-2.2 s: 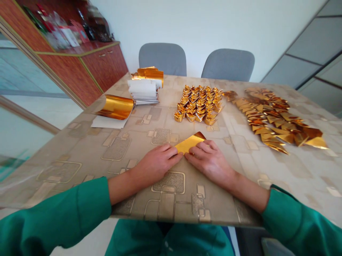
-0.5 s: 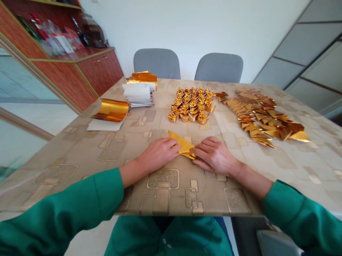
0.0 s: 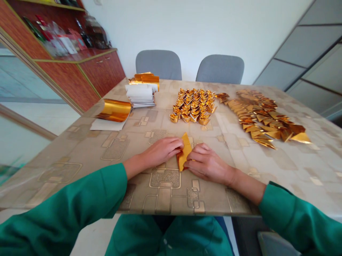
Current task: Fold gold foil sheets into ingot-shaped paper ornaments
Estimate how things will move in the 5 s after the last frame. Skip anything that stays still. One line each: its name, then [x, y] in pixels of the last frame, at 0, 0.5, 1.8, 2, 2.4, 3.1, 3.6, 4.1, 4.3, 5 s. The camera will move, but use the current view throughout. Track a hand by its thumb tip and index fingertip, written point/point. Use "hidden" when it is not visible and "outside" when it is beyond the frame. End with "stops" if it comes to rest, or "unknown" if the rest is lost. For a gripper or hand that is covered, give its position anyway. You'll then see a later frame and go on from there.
folded gold foil sheet: [185, 151] [184, 152] [183, 147] [182, 147] [185, 148] [185, 148] [185, 148] [187, 149] [185, 151] [191, 154]
left hand: [181, 150]/[182, 152] [181, 154]/[181, 156] [178, 168]/[181, 166] [178, 170]/[180, 167] [179, 181]/[180, 167] [180, 175]/[181, 167] [179, 178]/[179, 167] [184, 162]/[180, 162] [182, 159]/[178, 159] [184, 152]/[184, 156]
right hand: [189, 163]/[186, 164] [190, 163]/[185, 164] [185, 158]/[186, 156] [184, 158]/[183, 154] [188, 167]/[184, 163] [191, 165]/[187, 161] [193, 159]/[194, 161] [187, 135]/[189, 138] [190, 145]/[189, 143] [199, 156]/[200, 162]

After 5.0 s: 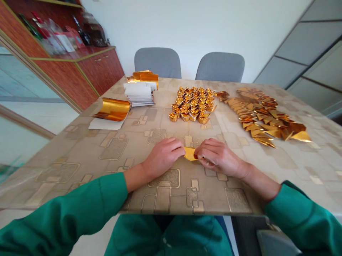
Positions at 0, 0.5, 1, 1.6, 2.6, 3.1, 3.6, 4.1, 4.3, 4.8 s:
left hand: [183, 152]/[183, 155] [183, 171]/[189, 162] [180, 161]/[182, 159] [182, 169]/[187, 158] [184, 171]/[186, 161] [183, 172]/[186, 161] [178, 176]/[186, 161] [185, 154]/[183, 151] [187, 151]/[184, 148] [185, 153]/[182, 152]
right hand: [199, 156]/[200, 161] [197, 166]/[192, 164] [195, 153]/[195, 156] [193, 151]/[195, 153] [193, 149]/[194, 151] [192, 149]/[195, 149] [192, 150]/[195, 151] [192, 150]/[194, 150] stops

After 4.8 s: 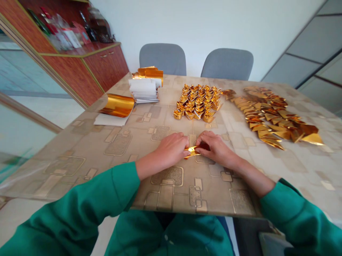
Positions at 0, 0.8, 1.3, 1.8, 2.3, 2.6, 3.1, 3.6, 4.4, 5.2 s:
folded gold foil sheet: [192, 151] [196, 148] [198, 139] [195, 136] [194, 139] [193, 136] [196, 137] [192, 133] [192, 131] [194, 130]
left hand: [189, 152]/[186, 151] [194, 147]/[193, 151] [196, 140]/[193, 142] [196, 136]/[192, 139] [192, 138]/[190, 137] [190, 137]/[190, 136] [192, 137]/[192, 137] [196, 141]/[190, 140] [195, 139]/[191, 137] [196, 135]/[192, 136]
right hand: [196, 148]/[198, 148] [200, 143]/[201, 144] [209, 132]/[209, 134] [210, 130]/[211, 122] [203, 146]/[196, 148] [199, 149]/[194, 147] [205, 151]/[197, 151] [199, 148]/[198, 148] [197, 145]/[198, 144] [199, 138]/[201, 144]

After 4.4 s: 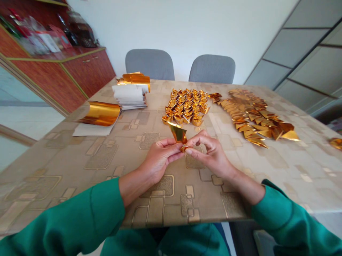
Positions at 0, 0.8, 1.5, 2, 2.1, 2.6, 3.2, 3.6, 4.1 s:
right hand: [186, 151]/[187, 150] [188, 143]/[191, 149] [185, 146]/[190, 147] [183, 148]/[189, 149] [184, 148]/[190, 149] [184, 145]/[190, 148] [187, 142]/[190, 149] [184, 146]/[192, 151] [184, 147]/[192, 153]

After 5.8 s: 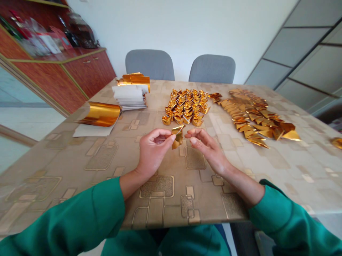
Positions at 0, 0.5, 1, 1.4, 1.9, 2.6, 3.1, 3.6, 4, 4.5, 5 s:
folded gold foil sheet: [177, 135] [181, 141] [182, 147] [180, 145] [183, 141] [185, 143] [185, 144] [185, 145] [185, 146] [181, 141] [182, 142]
left hand: [178, 138]/[175, 138] [179, 139]/[173, 141] [180, 144]/[175, 144] [178, 143]/[174, 144] [185, 145]/[180, 147] [188, 148]/[183, 146] [187, 148]/[182, 147] [188, 148]/[185, 140] [188, 150]/[184, 141] [183, 144]/[177, 139] [184, 145]/[177, 143]
right hand: [190, 139]/[189, 139] [190, 140]/[187, 141] [188, 152]/[183, 153] [188, 156]/[182, 158] [186, 145]/[189, 136] [188, 143]/[191, 146] [190, 142]/[192, 146] [187, 145]/[187, 146] [184, 146]/[189, 148] [187, 144]/[191, 146] [187, 142]/[191, 149]

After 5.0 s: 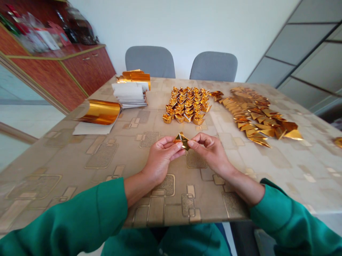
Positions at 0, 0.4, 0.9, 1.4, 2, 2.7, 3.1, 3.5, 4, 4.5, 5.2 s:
folded gold foil sheet: [183, 141] [184, 141] [183, 140] [183, 141] [185, 141] [187, 139] [192, 145] [194, 148] [192, 152] [189, 151] [186, 151]
left hand: [185, 144]/[178, 141] [183, 143]/[177, 142] [184, 143]/[178, 142] [185, 144]/[177, 144] [184, 140]/[180, 142] [186, 142]/[181, 143] [190, 146]/[186, 148] [191, 150]/[190, 153] [187, 151]/[182, 153] [186, 149]/[183, 147] [190, 149]/[182, 146]
right hand: [189, 141]/[192, 147] [188, 142]/[193, 148] [185, 144]/[194, 147] [187, 143]/[191, 147] [188, 142]/[193, 145] [187, 144]/[192, 147] [194, 137]/[192, 149] [196, 142]/[201, 151] [195, 145]/[201, 153] [193, 146]/[200, 153] [190, 146]/[200, 159]

